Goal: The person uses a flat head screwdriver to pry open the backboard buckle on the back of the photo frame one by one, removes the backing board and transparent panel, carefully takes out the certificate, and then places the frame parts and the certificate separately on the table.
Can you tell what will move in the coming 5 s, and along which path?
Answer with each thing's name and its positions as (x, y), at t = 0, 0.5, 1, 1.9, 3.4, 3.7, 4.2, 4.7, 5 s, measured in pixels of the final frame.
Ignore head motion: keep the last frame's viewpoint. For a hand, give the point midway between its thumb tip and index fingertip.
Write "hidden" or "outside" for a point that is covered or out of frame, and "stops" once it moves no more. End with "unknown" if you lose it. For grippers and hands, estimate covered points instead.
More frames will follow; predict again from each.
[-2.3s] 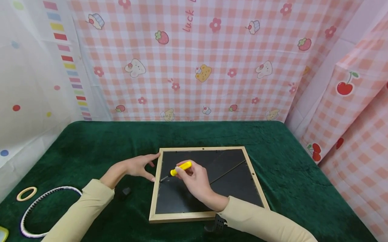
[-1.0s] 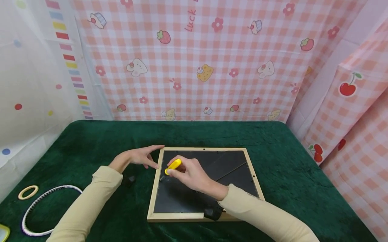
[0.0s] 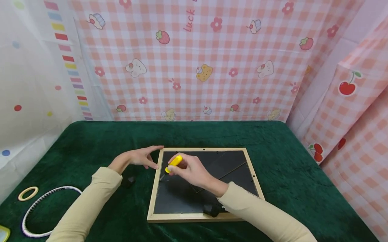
yellow-handled screwdriver: (170, 167) (174, 169) (171, 168) (159, 163) (183, 156) (212, 145) (241, 148) (250, 155) (257, 167)
left hand: (162, 155) (162, 155) (162, 155) (161, 155) (161, 155) (160, 156) (164, 188) (159, 182) (151, 166)
right hand: (169, 165) (173, 168) (168, 168) (158, 167) (181, 154) (211, 141) (238, 143) (245, 148) (250, 158)

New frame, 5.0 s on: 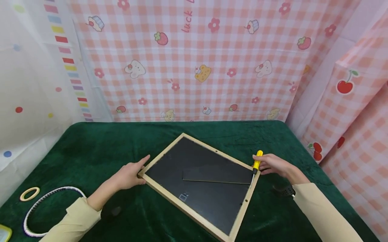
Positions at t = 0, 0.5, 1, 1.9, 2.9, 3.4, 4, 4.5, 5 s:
yellow-handled screwdriver: (256, 166) (254, 188) (244, 201) (246, 156) (265, 174) (265, 195) (255, 162) (212, 154) (184, 160)
left hand: (150, 166) (156, 153) (168, 149) (175, 167) (149, 156) (158, 151) (158, 153) (157, 154) (159, 157)
right hand: (249, 157) (245, 180) (233, 192) (240, 148) (254, 167) (252, 187) (247, 154) (213, 148) (187, 156)

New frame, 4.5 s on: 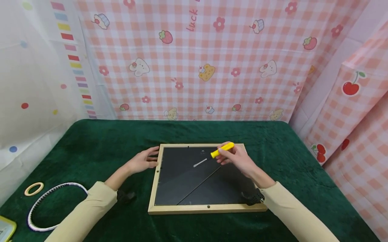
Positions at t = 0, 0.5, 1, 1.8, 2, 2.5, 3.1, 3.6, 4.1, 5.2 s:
yellow-handled screwdriver: (215, 153) (187, 159) (182, 160) (181, 161) (182, 161) (180, 161) (175, 158) (172, 155) (166, 154) (168, 149)
left hand: (160, 153) (162, 155) (160, 157) (159, 165) (159, 165) unknown
right hand: (216, 147) (189, 155) (184, 156) (183, 157) (183, 157) (181, 157) (174, 153) (171, 152) (164, 151) (167, 148)

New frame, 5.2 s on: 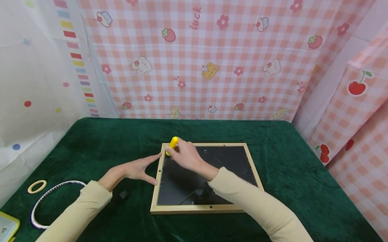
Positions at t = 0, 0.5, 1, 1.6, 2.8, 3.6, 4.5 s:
yellow-handled screwdriver: (170, 148) (228, 138) (244, 143) (263, 169) (237, 155) (196, 154) (192, 154)
left hand: (161, 164) (160, 174) (156, 193) (153, 160) (172, 157) (171, 160) (172, 161)
right hand: (170, 147) (224, 133) (241, 138) (255, 163) (233, 151) (197, 151) (193, 150)

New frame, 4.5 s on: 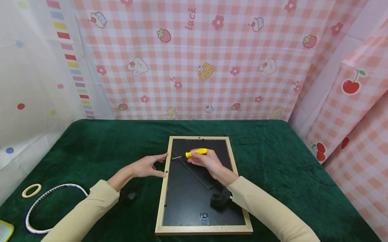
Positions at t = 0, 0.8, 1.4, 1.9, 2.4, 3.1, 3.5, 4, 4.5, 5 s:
yellow-handled screwdriver: (189, 155) (179, 147) (172, 141) (185, 150) (195, 183) (191, 196) (190, 196) (187, 195) (184, 191) (177, 191)
left hand: (169, 162) (168, 161) (168, 161) (168, 161) (165, 173) (166, 174) unknown
right hand: (190, 150) (177, 145) (170, 143) (184, 148) (195, 177) (192, 191) (191, 190) (188, 188) (184, 187) (174, 188)

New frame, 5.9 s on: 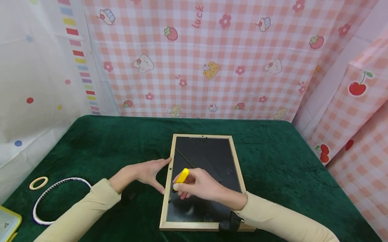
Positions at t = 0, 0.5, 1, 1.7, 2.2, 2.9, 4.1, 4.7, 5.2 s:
yellow-handled screwdriver: (178, 183) (182, 186) (180, 188) (169, 183) (163, 181) (177, 184) (192, 180) (215, 159) (264, 159)
right hand: (175, 182) (180, 179) (177, 183) (165, 181) (160, 185) (174, 177) (195, 170) (217, 151) (266, 152)

